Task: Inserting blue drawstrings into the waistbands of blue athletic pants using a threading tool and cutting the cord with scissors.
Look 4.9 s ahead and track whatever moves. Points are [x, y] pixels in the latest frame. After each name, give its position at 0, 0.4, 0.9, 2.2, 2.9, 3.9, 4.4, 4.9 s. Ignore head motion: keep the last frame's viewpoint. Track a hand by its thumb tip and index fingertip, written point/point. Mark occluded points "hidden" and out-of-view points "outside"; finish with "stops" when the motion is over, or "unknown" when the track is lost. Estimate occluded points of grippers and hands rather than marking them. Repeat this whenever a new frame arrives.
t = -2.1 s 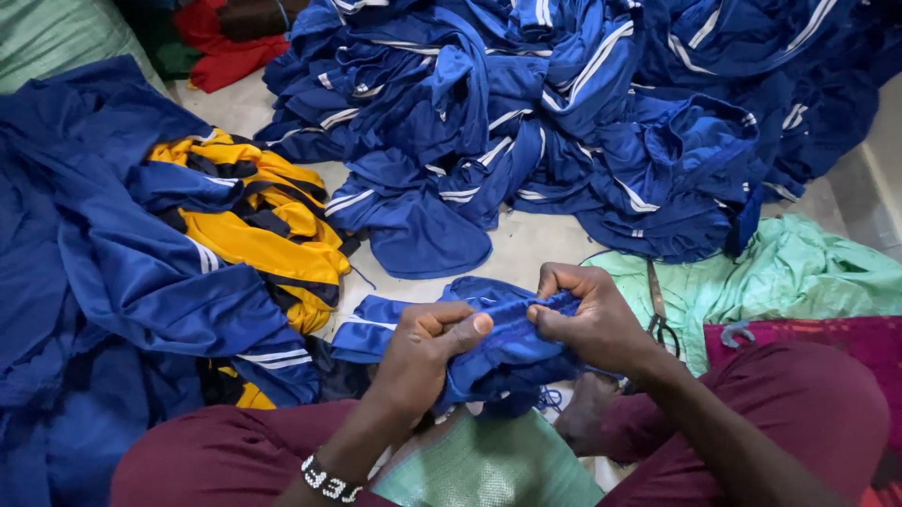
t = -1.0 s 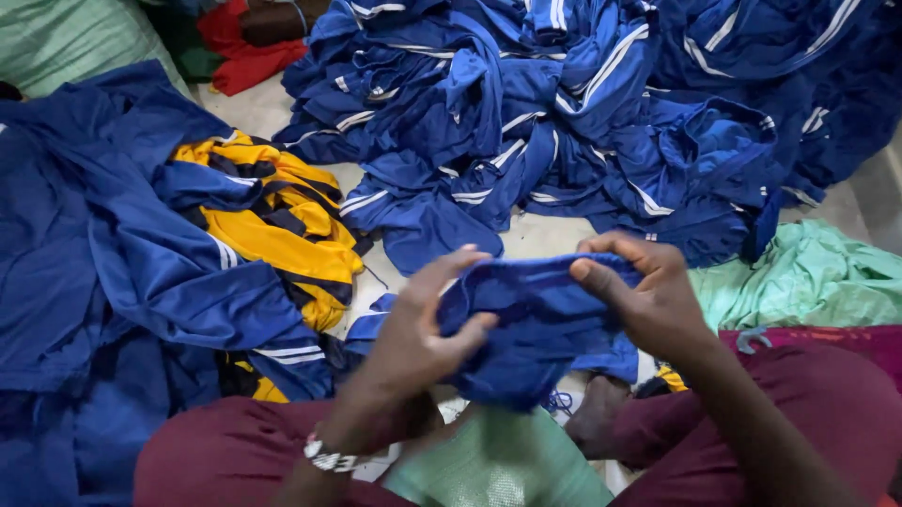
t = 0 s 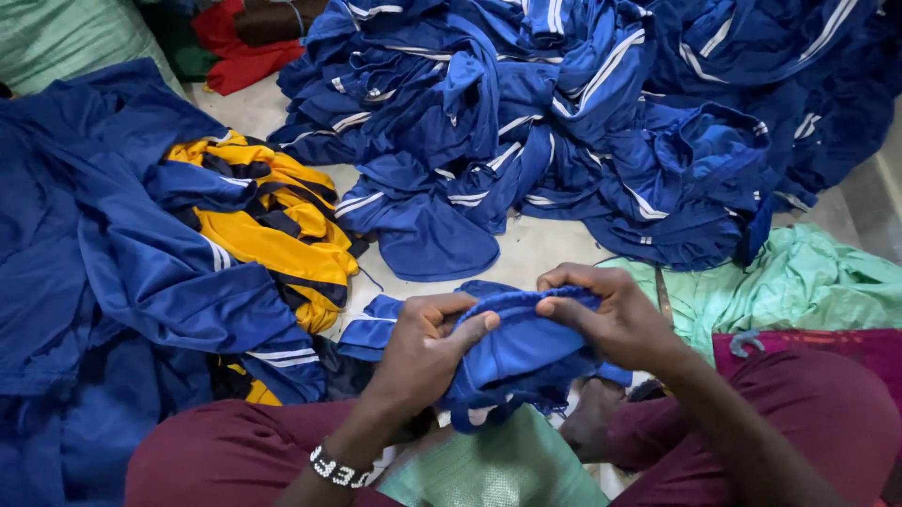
blue athletic pants with white stripes: [514, 352] [510, 354] [509, 360] [499, 330] [505, 360] [536, 338] [523, 331] [517, 351]
left hand: [493, 321]/[501, 317] [496, 325]/[501, 319] [497, 329]/[505, 329] [415, 320]/[444, 282] [495, 312]/[502, 310] [509, 302]/[520, 341] [486, 300]/[491, 337] [485, 295]/[492, 287]
right hand: [545, 309]/[543, 305] [538, 312]/[535, 303] [521, 314]/[521, 301] [530, 294]/[535, 281] [502, 302]/[498, 301] [579, 273]/[580, 262] [649, 275]/[648, 235] [538, 289]/[542, 268]

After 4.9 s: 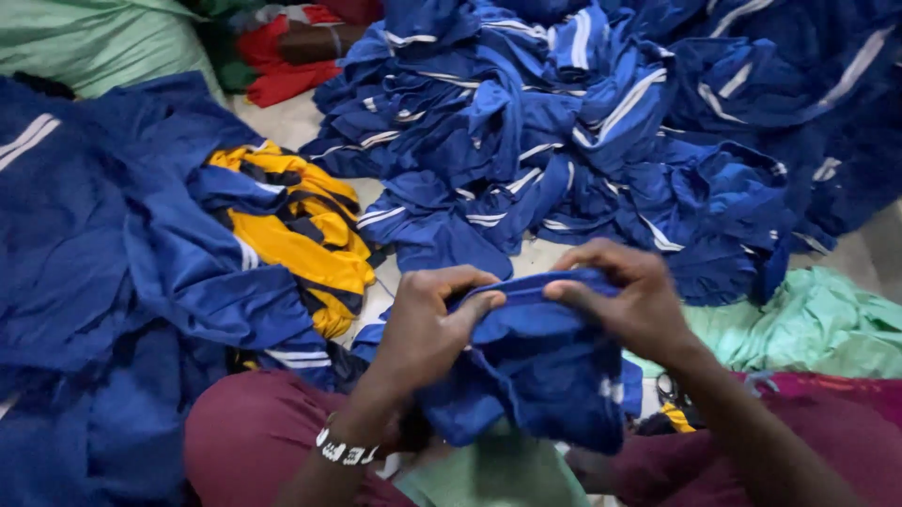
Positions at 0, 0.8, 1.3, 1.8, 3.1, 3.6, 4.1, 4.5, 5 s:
blue athletic pants with white stripes: [528, 359] [515, 366] [540, 357] [535, 358] [540, 369] [537, 381] [526, 361] [525, 352] [549, 348]
left hand: [500, 303]/[506, 295] [517, 303]/[527, 291] [489, 338]/[521, 313] [489, 324]/[514, 301] [514, 335]/[526, 318] [529, 340]/[533, 335] [499, 307]/[494, 355] [482, 299]/[485, 336] [516, 330]/[516, 373]
right hand: [550, 299]/[555, 280] [502, 327]/[509, 284] [576, 288]/[591, 299] [537, 315]/[538, 293] [555, 309]/[552, 294] [528, 313]/[539, 324] [572, 271]/[547, 325] [578, 314]/[583, 305] [656, 296]/[665, 281]

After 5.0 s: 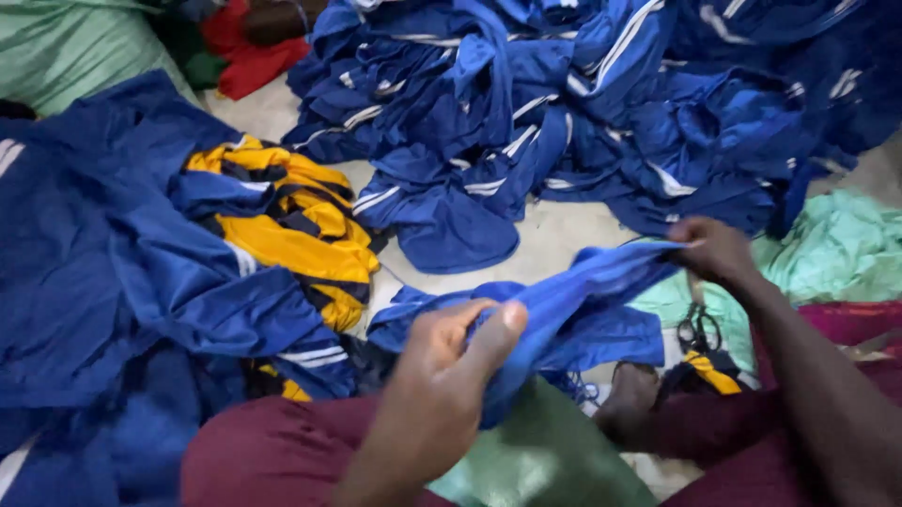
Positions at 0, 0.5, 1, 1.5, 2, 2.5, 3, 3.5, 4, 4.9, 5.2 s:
blue athletic pants with white stripes: [552, 321] [558, 308] [547, 313] [549, 327] [556, 332] [553, 339] [554, 320] [521, 326] [534, 328] [538, 314] [547, 335]
left hand: [505, 307]/[509, 351] [528, 268]/[525, 261] [481, 292]/[520, 239] [527, 278]/[537, 277] [535, 295]/[534, 287] [547, 298]/[547, 294] [521, 283]/[526, 309] [469, 303]/[494, 309] [515, 305]/[518, 321] [464, 295]/[488, 264] [532, 302]/[535, 297]
right hand: [664, 259]/[673, 242] [570, 253]/[589, 245] [572, 257]/[579, 236] [549, 257]/[559, 231] [556, 288]/[557, 264] [535, 264]/[546, 277] [605, 231]/[615, 259] [632, 244]/[646, 246] [555, 350]/[546, 246] [595, 249]/[599, 256] [546, 271]/[542, 235]

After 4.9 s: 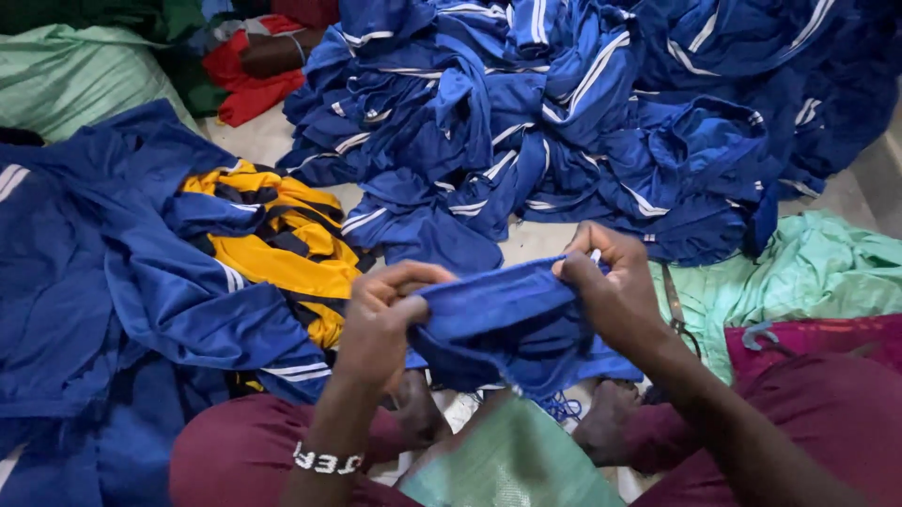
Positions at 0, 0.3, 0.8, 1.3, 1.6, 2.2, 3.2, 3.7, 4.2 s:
blue athletic pants with white stripes: [505, 327] [513, 346] [506, 344] [511, 333] [514, 361] [501, 346] [498, 374] [516, 349] [504, 347]
left hand: [434, 310]/[456, 281] [499, 315]/[502, 310] [510, 301]/[503, 289] [449, 320]/[467, 299] [502, 316]/[503, 312] [459, 334]/[489, 305] [495, 314]/[494, 315] [503, 295]/[500, 255] [468, 268]/[485, 271]
right hand: [557, 264]/[562, 270] [508, 285]/[504, 251] [504, 279]/[519, 280] [526, 279]/[533, 270] [505, 292]/[512, 291] [516, 282]/[526, 282] [500, 307]/[505, 303] [518, 254]/[517, 260] [540, 269]/[516, 256]

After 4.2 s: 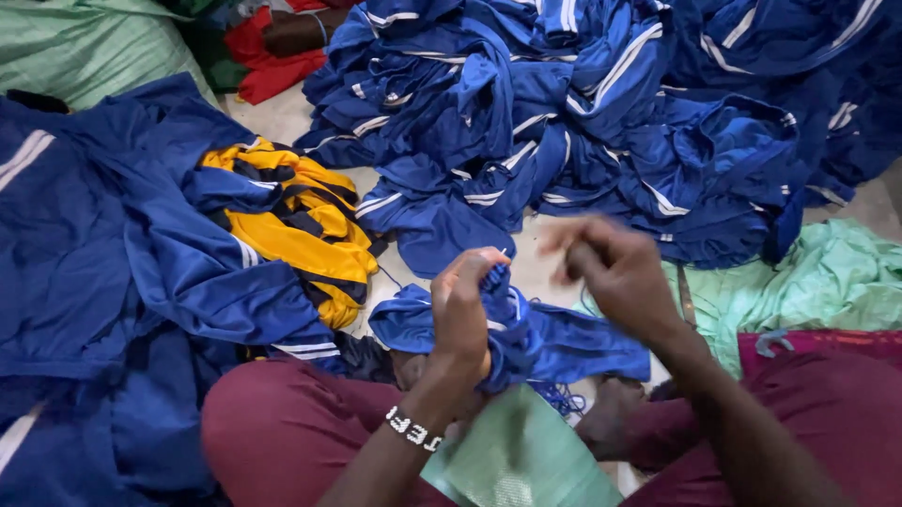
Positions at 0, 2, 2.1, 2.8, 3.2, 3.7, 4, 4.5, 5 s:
blue athletic pants with white stripes: [521, 338] [514, 353] [521, 339] [520, 334] [516, 343] [520, 349] [512, 336] [494, 310] [493, 321]
blue drawstring cord: [560, 399] [560, 399] [567, 272] [563, 398] stops
thin metal threading tool: [502, 253] [561, 238] [625, 202] [554, 248] [559, 251] hidden hidden hidden hidden
left hand: [489, 257]/[507, 260] [523, 310]/[522, 321] [533, 326]/[517, 340] [506, 313]/[500, 272] [499, 299]/[501, 300] [521, 333]/[510, 322] [487, 310]/[479, 324] [399, 269]/[384, 302] [333, 265]/[331, 285]
right hand: [562, 261]/[538, 248] [551, 250]/[549, 259] [629, 212]/[626, 200] [528, 304]/[547, 285] [540, 299]/[561, 279] [526, 331]/[551, 310] [525, 304]/[550, 273] [566, 274]/[580, 260] [652, 338]/[679, 359]

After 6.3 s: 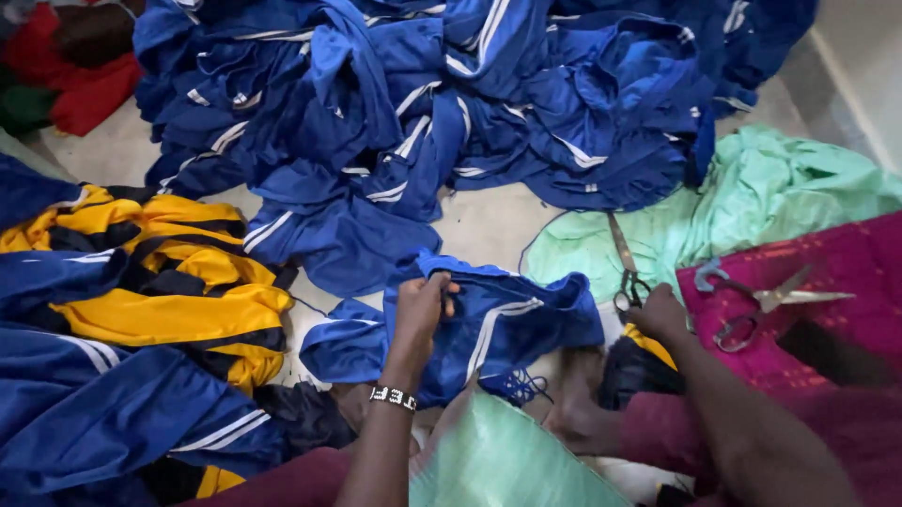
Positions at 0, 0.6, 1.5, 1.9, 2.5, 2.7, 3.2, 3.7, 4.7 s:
blue athletic pants with white stripes: [472, 327] [459, 317] [451, 316] [451, 316] [451, 316] [451, 316] [451, 316] [476, 322] hidden
black-handled scissors: [627, 268] [615, 253] [485, 349] [403, 351] [590, 256] [595, 261] [602, 265] stops
blue drawstring cord: [519, 386] [519, 386] [502, 391] [504, 396] [510, 385] [507, 390] [508, 384] [514, 381] [481, 351]
left hand: [446, 278]/[457, 290] [420, 271]/[433, 280] [395, 314]/[403, 316] [401, 313]/[412, 323] [429, 321]/[438, 326] [458, 317]/[463, 318] [508, 267]/[510, 265] [445, 274]/[451, 237] [233, 228]/[225, 195]
right hand: [625, 308]/[661, 293] [616, 292]/[639, 280] [518, 317]/[531, 330] [448, 326]/[465, 327] [587, 286]/[624, 269] [604, 299]/[631, 277] [490, 279]/[499, 262] [545, 356]/[533, 356] [535, 308]/[551, 312]

